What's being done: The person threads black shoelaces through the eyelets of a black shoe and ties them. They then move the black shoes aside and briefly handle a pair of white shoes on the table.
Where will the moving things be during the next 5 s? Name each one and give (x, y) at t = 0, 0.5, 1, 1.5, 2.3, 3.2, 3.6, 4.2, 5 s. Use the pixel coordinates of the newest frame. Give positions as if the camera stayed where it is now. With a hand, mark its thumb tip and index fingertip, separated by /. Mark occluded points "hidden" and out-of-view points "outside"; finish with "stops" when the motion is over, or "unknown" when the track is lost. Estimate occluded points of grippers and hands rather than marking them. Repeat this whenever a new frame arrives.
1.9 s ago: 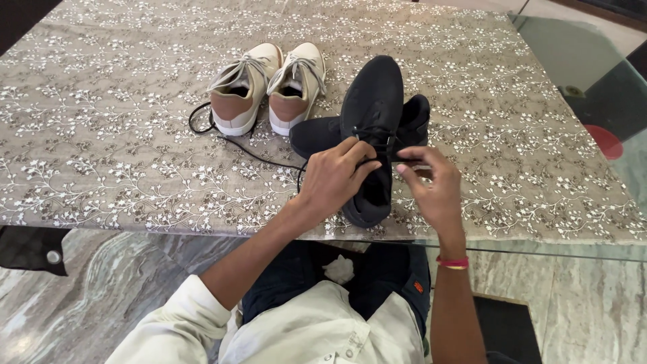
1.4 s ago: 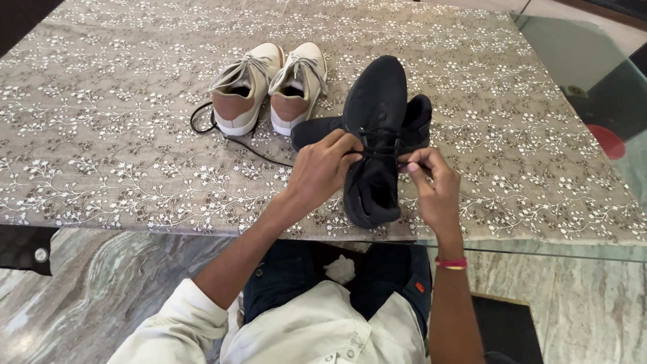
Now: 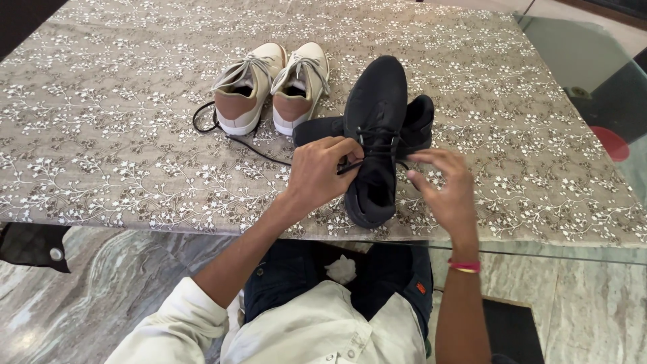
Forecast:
black shoelace: (380, 157) (384, 158) (387, 160) (378, 155) (388, 160) (376, 155) (375, 154) (365, 143) (368, 127)
left hand: (357, 165)/(358, 156) (353, 166)/(355, 156) (355, 165)/(354, 155) (355, 164)/(355, 144) (353, 164)/(350, 143) (339, 160)/(331, 157) (333, 141)/(329, 128) (382, 161)/(377, 142) (369, 137)/(376, 125)
right hand: (409, 172)/(412, 162) (428, 163)/(429, 159) (494, 170)/(490, 163) (410, 174)/(416, 159) (464, 171)/(466, 169) (420, 172)/(425, 163) (467, 162)/(467, 158) (383, 131)/(351, 112) (365, 127)/(377, 109)

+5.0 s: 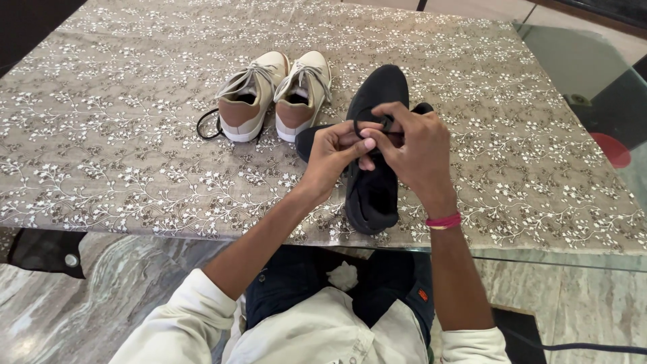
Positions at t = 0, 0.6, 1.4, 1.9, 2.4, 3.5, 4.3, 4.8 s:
black shoelace: (370, 131) (377, 140) (363, 151) (376, 140) (385, 150) (382, 151) (376, 157) (373, 158)
left hand: (371, 142)/(378, 129) (349, 129)/(351, 119) (353, 139)/(353, 133) (356, 134)/(347, 128) (374, 147)/(367, 143) (372, 159)/(365, 155) (313, 137)/(322, 139) (264, 135)/(274, 164)
right hand: (367, 131)/(379, 114) (454, 158)/(412, 176) (366, 134)/(357, 127) (415, 132)/(408, 126) (457, 164)/(474, 123) (398, 151)/(405, 145) (416, 162)/(423, 156) (425, 167)/(433, 162)

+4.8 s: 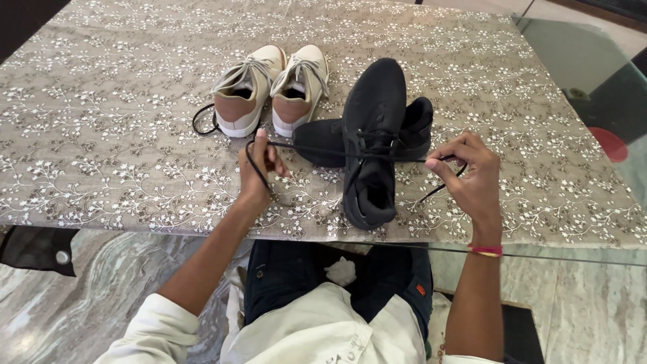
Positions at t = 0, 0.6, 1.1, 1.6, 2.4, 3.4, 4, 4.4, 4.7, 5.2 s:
black shoelace: (371, 155) (372, 154) (372, 156) (374, 154) (378, 155) (373, 147) (377, 142) (373, 142) (371, 141) (367, 147)
left hand: (261, 132)/(271, 161) (277, 145)/(281, 144) (346, 173)/(341, 162) (328, 136)/(337, 150) (362, 140)/(365, 135) (381, 155)/(383, 148) (368, 140)/(366, 141) (367, 153)/(353, 152) (362, 155)/(356, 153) (361, 155)/(356, 154)
right hand: (423, 163)/(431, 158) (413, 175)/(415, 157) (397, 167)/(397, 155) (399, 165)/(401, 156) (409, 164)/(410, 160) (381, 143)/(377, 133) (384, 142)/(389, 136) (369, 168)/(374, 156) (386, 142)/(380, 130) (373, 139)/(360, 132)

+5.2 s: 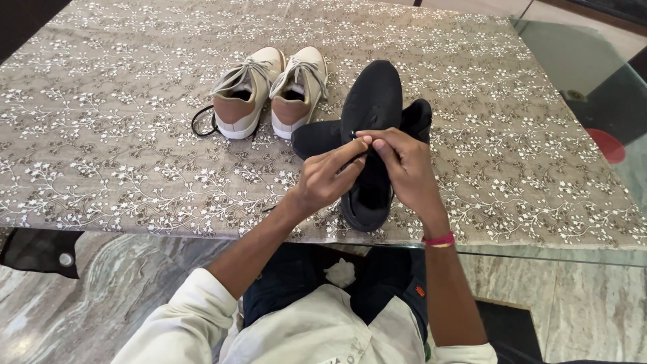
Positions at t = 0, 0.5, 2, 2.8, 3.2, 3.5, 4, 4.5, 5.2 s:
black sneaker with laces: (370, 142) (370, 142) (370, 142) (370, 142) (370, 142) (370, 142) (370, 142) (372, 139) (347, 117)
black sneaker without laces: (333, 136) (333, 136) (333, 136) (333, 136) (333, 136) (333, 136) (333, 136) (340, 141) (384, 142)
black shoelace: (368, 148) (372, 147) (375, 150) (375, 152) (374, 153) (375, 154) (354, 78) stops
left hand: (362, 156)/(357, 155) (366, 153)/(350, 149) (348, 158)/(341, 157) (320, 149)/(320, 163) (312, 150)/(312, 164) (321, 158)/(320, 168) (353, 215)/(345, 163) (376, 236)/(379, 197) (350, 201)/(361, 192)
right hand: (374, 140)/(361, 133) (385, 144)/(380, 142) (416, 137)/(414, 140) (426, 132)/(424, 138) (431, 135)/(430, 143) (432, 135)/(429, 143) (420, 144)/(414, 120) (415, 150)/(409, 113) (422, 152)/(415, 136)

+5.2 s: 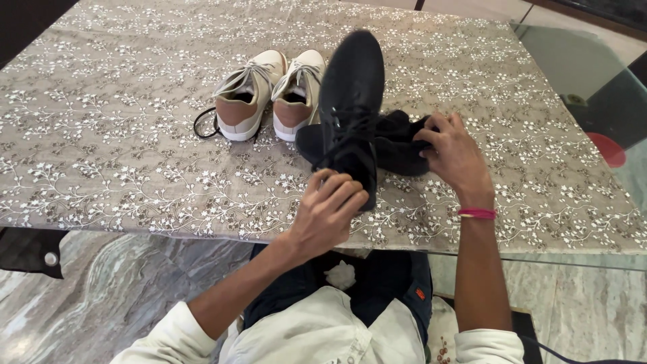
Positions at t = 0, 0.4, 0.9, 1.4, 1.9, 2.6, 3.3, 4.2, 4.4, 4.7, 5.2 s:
black sneaker with laces: (350, 119) (343, 95) (347, 89) (355, 88) (356, 81) (356, 86) (361, 86) stops
black sneaker without laces: (386, 145) (399, 131) (387, 101) (398, 99) (398, 89) (401, 88) stops
white sneaker with tan heel: (298, 94) (298, 94) (298, 94) (298, 94) (298, 94) (298, 94) (298, 94) (298, 94) (298, 94) (305, 90) (315, 102)
left hand: (352, 203)/(363, 194) (351, 180)/(360, 168) (364, 149)/(360, 125) (365, 133)/(366, 107) (367, 126)/(368, 99) (367, 127)/(370, 89) (376, 126)/(364, 90) (314, 99)/(296, 87) (267, 110)/(239, 90) (255, 116)/(253, 96) (272, 128)/(261, 104)
right hand: (424, 155)/(417, 139) (434, 155)/(437, 139) (383, 129)/(387, 116) (389, 125)/(391, 109) (389, 117)/(391, 101) (384, 118)/(392, 99) (402, 125)/(414, 96) (364, 119)/(372, 82) (329, 125)/(337, 88) (290, 136)/(299, 87) (329, 136)/(336, 105)

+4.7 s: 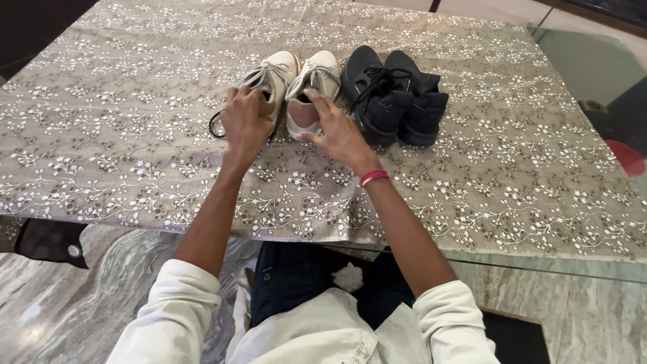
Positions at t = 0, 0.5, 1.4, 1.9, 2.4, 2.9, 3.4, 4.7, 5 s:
black sneaker with laces: (371, 93) (371, 93) (371, 93) (371, 93) (374, 94) (349, 88) (342, 90) stops
black sneaker without laces: (416, 96) (416, 96) (416, 96) (416, 96) (416, 96) (416, 96) (418, 90) (363, 64) (363, 64)
white sneaker with tan heel: (262, 93) (266, 103) (299, 159) (314, 178) (316, 182) (320, 174) (323, 172) stops
white sneaker with tan heel: (312, 93) (323, 104) (361, 140) (355, 143) (352, 140) (353, 135) stops
left hand: (262, 117)/(260, 97) (279, 129)/(268, 105) (364, 170)/(371, 157) (388, 166)/(386, 163) (372, 177)/(390, 161) (375, 150)/(391, 136) (374, 160)/(380, 138) (307, 113)/(297, 112) (295, 142)/(284, 133)
right hand: (297, 138)/(306, 88) (336, 138)/(343, 107) (429, 170)/(416, 144) (412, 96)/(408, 90) (386, 109)/(392, 88) (397, 104)/(393, 89) (424, 116)/(450, 97) (418, 107)/(427, 109) (399, 151)/(403, 122)

